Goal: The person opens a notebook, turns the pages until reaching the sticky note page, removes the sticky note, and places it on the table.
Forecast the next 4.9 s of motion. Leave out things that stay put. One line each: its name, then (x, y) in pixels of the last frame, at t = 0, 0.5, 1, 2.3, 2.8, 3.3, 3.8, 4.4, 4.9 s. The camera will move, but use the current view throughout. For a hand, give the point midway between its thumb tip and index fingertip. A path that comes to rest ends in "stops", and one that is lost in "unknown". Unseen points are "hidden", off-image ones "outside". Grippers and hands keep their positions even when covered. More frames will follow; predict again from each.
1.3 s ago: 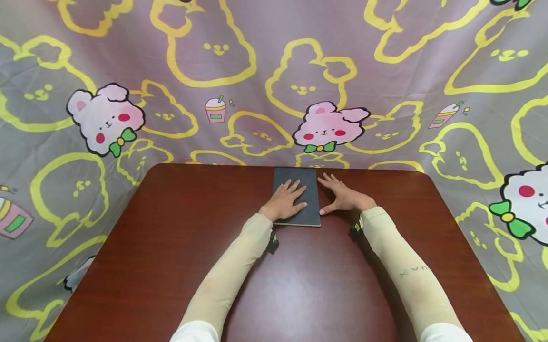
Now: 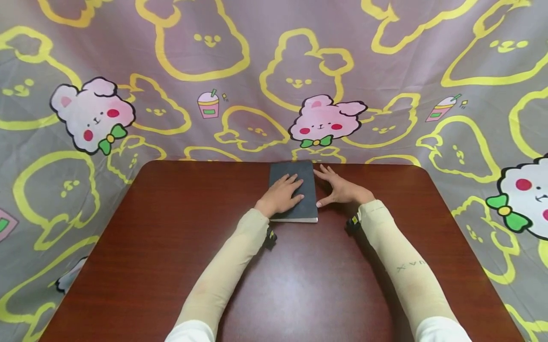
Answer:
dark blue notebook with white pages: (293, 191) (293, 189) (292, 188) (289, 191) (282, 190) (271, 191) stops
right hand: (315, 187) (313, 181) (309, 176) (306, 195) unknown

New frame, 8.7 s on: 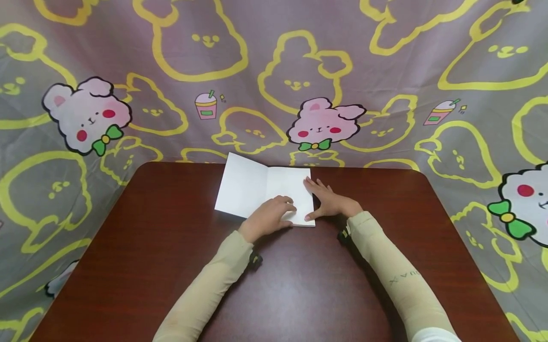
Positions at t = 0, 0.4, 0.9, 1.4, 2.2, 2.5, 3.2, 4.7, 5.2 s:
left hand: (294, 218) (292, 222) (291, 223) (286, 220) (272, 209) (266, 202) (251, 196) (219, 219) (220, 219)

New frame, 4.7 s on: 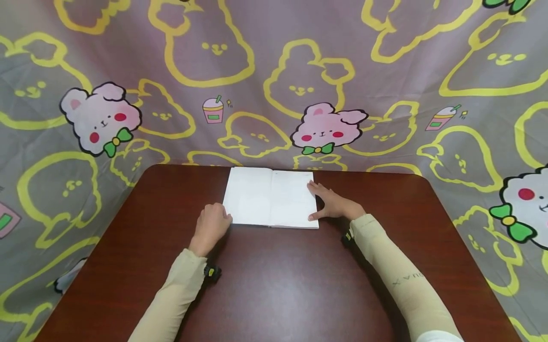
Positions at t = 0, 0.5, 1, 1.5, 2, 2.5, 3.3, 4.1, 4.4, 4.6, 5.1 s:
left hand: (224, 219) (225, 220) (251, 204) (268, 192) stops

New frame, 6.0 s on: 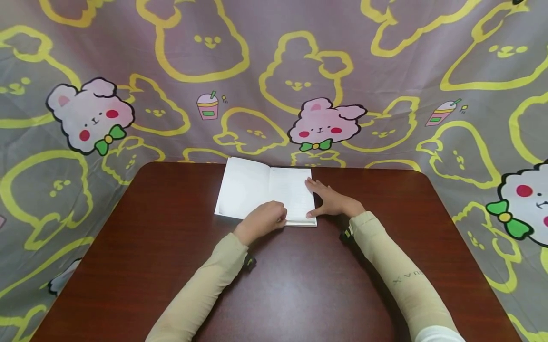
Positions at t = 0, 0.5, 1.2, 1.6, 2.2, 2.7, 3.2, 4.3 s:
left hand: (281, 222) (274, 220) (264, 213) (260, 208) (253, 194) (242, 196) (226, 205) (217, 221)

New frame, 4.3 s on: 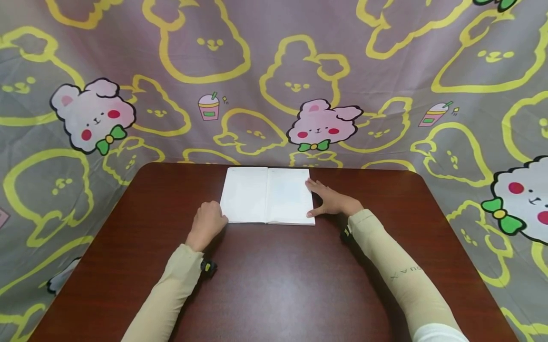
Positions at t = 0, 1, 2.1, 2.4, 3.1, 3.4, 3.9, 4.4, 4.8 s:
left hand: (217, 220) (238, 198) (262, 190) (260, 192) (260, 192) (260, 193) (260, 195) (271, 204) (278, 219)

